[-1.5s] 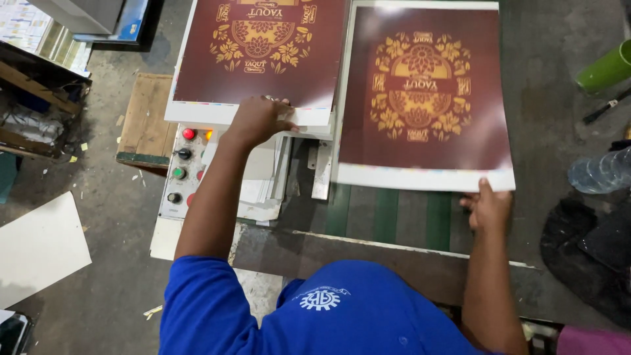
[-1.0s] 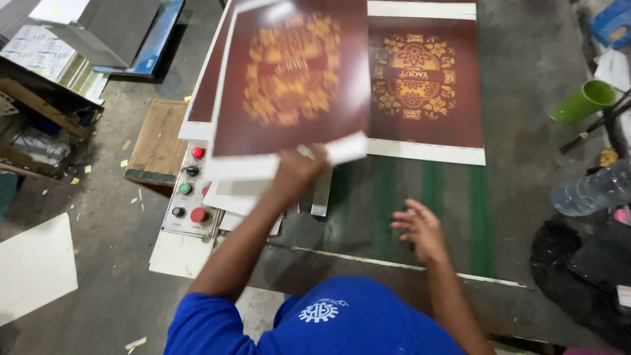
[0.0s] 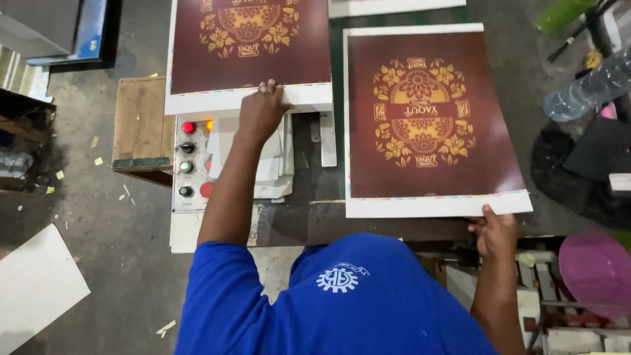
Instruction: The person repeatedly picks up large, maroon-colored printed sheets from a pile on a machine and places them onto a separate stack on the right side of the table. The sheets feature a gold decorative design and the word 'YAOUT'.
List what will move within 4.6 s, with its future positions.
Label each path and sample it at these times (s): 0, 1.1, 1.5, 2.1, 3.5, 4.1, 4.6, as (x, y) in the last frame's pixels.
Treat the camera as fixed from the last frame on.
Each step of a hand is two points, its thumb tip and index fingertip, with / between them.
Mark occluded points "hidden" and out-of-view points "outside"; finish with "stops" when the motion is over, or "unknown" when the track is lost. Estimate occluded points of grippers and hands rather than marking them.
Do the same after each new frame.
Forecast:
maroon printed sheet: (421, 111) (435, 2) (435, 2) hidden hidden hidden hidden
maroon printed sheet: (249, 15) (350, 66) (392, 81) (403, 96) outside outside hidden
maroon printed sheet: hidden (275, 3) (275, 3) (241, 15) (362, 77) (408, 111) (396, 62)
maroon printed sheet: hidden hidden hidden hidden (229, 8) (236, 28) (239, 25)
left hand: (293, 106)/(276, 90) (395, 186)/(389, 172) (295, 111)/(277, 87) (281, 91)/(268, 87) (316, 123)/(303, 108) (280, 103)/(262, 98) (263, 74)/(260, 82)
right hand: (486, 205)/(487, 199) (394, 174)/(382, 174) (468, 176)/(468, 170) (468, 187)/(469, 182) (457, 177)/(454, 170) (494, 207)/(494, 200) (462, 170)/(460, 166)

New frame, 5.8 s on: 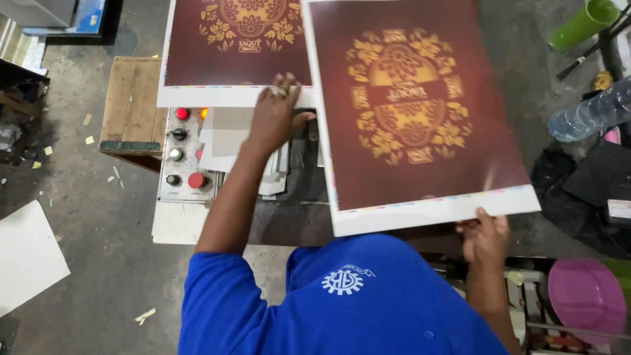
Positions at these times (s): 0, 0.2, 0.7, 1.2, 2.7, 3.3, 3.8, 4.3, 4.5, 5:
maroon printed sheet: (406, 96) (433, 109) (415, 85) (414, 34) hidden hidden hidden hidden hidden hidden
maroon printed sheet: (248, 12) (248, 12) (248, 15) (257, 8) (417, 103) (413, 40) (413, 40) (413, 40) (413, 40) hidden
maroon printed sheet: hidden hidden hidden (167, 54) (251, 12) (284, 36) (355, 90) (422, 123) (413, 117) (401, 24)
maroon printed sheet: hidden hidden hidden hidden hidden (174, 43) (174, 43) (240, 20) (241, 18) (158, 70)
left hand: (312, 115)/(296, 85) (293, 103)/(280, 75) (286, 101)/(285, 96) (311, 109)/(309, 105) (275, 68)/(270, 71) (339, 150)/(337, 134) (311, 94)/(304, 86) (287, 84)/(279, 68) (275, 66)/(273, 71) (331, 130)/(328, 126)
right hand: (478, 207)/(481, 199) (496, 221)/(497, 215) (463, 182)/(464, 176) (440, 177)/(436, 168) (469, 198)/(471, 192) (412, 182)/(408, 171) (457, 193)/(457, 185) (492, 225)/(492, 220) (481, 219)/(481, 214) (460, 182)/(453, 179)

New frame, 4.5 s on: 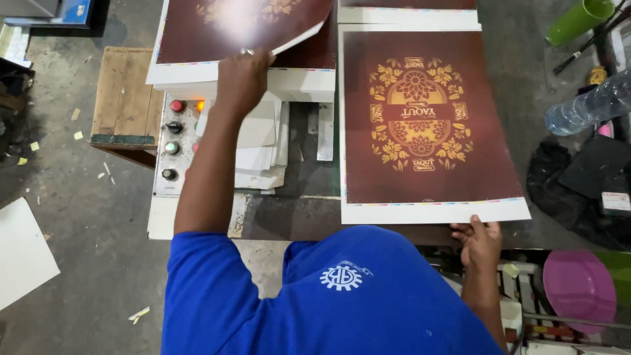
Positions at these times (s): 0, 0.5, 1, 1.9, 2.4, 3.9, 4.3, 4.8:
maroon printed sheet: (419, 113) (415, 19) (415, 19) (415, 19) hidden hidden hidden hidden
maroon printed sheet: (248, 10) (203, 54) (312, 80) (423, 113) (420, 106) (401, 6) (401, 6) hidden
maroon printed sheet: hidden (171, 39) (171, 39) (245, 5) (250, 3) (423, 112) (416, 125) (399, 62)
maroon printed sheet: hidden hidden hidden hidden hidden outside (242, 9) outside
left hand: (273, 61)/(270, 66) (330, 126)/(327, 123) (382, 187)/(377, 177) (286, 92)/(268, 79) (270, 73)/(267, 75) (295, 110)/(266, 74) (275, 99)/(265, 86) (280, 112)/(268, 95)
right hand: (474, 215)/(474, 211) (454, 179)/(447, 177) (417, 180)/(409, 178) (486, 216)/(486, 212) (476, 206)/(478, 201) (471, 209)/(474, 202) (467, 214)/(470, 209) (449, 163)/(451, 161)

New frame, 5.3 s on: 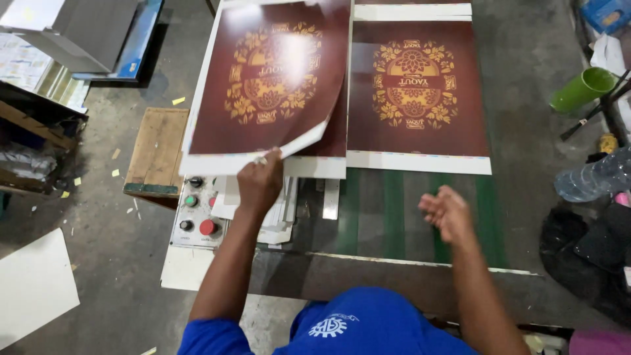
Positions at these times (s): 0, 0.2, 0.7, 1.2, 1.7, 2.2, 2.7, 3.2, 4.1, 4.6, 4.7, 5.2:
maroon printed sheet: (272, 74) (315, 114) (408, 170) (441, 198) (441, 135) (480, 88) (480, 88) (480, 88) hidden hidden hidden hidden
maroon printed sheet: (333, 133) (333, 133) (333, 133) (287, 77) (283, 83) (300, 84) (420, 156) (462, 179) (477, 57) (477, 57) (477, 57) hidden
maroon printed sheet: hidden hidden hidden hidden hidden (211, 141) (211, 141) (290, 101) (374, 189) (472, 192) (489, 200) (458, 193)
left hand: (281, 160)/(280, 152) (341, 214)/(340, 205) (321, 197)/(320, 182) (285, 159)/(286, 144) (291, 172)/(283, 166) (300, 173)/(302, 162) (362, 234)/(364, 217) (296, 175)/(300, 163) (378, 256)/(389, 243) (327, 226)/(316, 196) (309, 208)/(300, 178) (290, 190)/(292, 176)
right hand: (442, 193)/(437, 190) (400, 231)/(396, 219) (471, 278)/(474, 267) (500, 296)/(503, 288) (491, 197)/(489, 191) (430, 225)/(431, 208) (459, 262)/(465, 247) (504, 282)/(506, 272) (414, 270)/(413, 241) (529, 288)/(533, 274) (545, 301)/(547, 286) (513, 292)/(515, 284)

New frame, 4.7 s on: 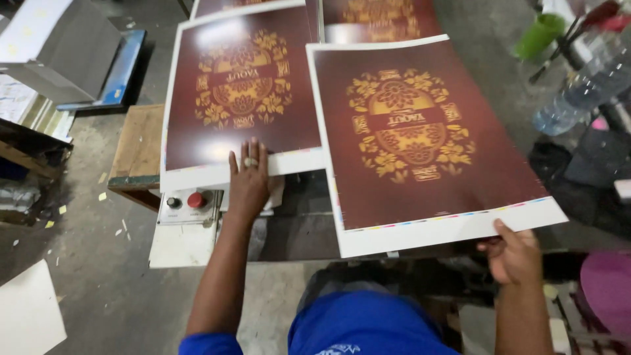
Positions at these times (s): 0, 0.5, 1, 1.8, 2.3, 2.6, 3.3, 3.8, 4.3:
maroon printed sheet: (410, 120) (393, 129) (382, 93) hidden hidden hidden hidden hidden hidden
maroon printed sheet: (243, 77) (241, 72) (226, 86) (380, 134) (397, 136) (391, 128) (359, 59) stops
maroon printed sheet: hidden hidden (293, 117) (293, 117) (231, 74) (231, 83) (299, 108) (382, 131) (407, 142)
maroon printed sheet: hidden hidden hidden hidden hidden hidden (185, 110) (185, 110) (200, 63)
left hand: (275, 172)/(263, 144) (257, 158)/(256, 145) (237, 159)/(235, 146) (324, 193)/(321, 167) (253, 138)/(252, 135) (271, 168)/(263, 155) (350, 225)/(359, 206) (320, 182)/(321, 164) (267, 150)/(250, 118)
right hand: (495, 220)/(496, 209) (471, 223)/(473, 217) (442, 169)/(440, 166) (459, 237)/(466, 227) (479, 227)/(482, 219) (458, 202)/(460, 196) (392, 232)/(389, 211) (465, 239)/(470, 226) (485, 237)/(491, 223)

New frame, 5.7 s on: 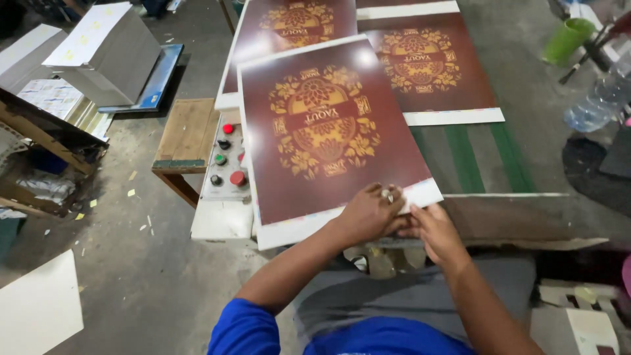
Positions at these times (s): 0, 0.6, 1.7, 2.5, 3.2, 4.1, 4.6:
maroon printed sheet: (323, 118) (421, 117) (422, 67) (404, 5) (404, 5) hidden hidden
maroon printed sheet: (294, 22) (294, 22) (293, 32) (337, 57) (432, 117) (422, 38) (422, 38)
maroon printed sheet: hidden hidden hidden (270, 3) (270, 3) (328, 24) (403, 76)
left hand: (403, 213)/(398, 193) (316, 106)/(288, 76) (292, 106)/(284, 100) (381, 161)/(377, 145) (316, 120)/(297, 95) (347, 131)/(340, 115) (346, 120)/(331, 98)
right hand: (417, 204)/(407, 198) (532, 240)/(533, 234) (483, 138)/(488, 133) (394, 164)/(390, 159) (491, 213)/(492, 207) (419, 176)/(413, 168) (463, 188)/(464, 184)

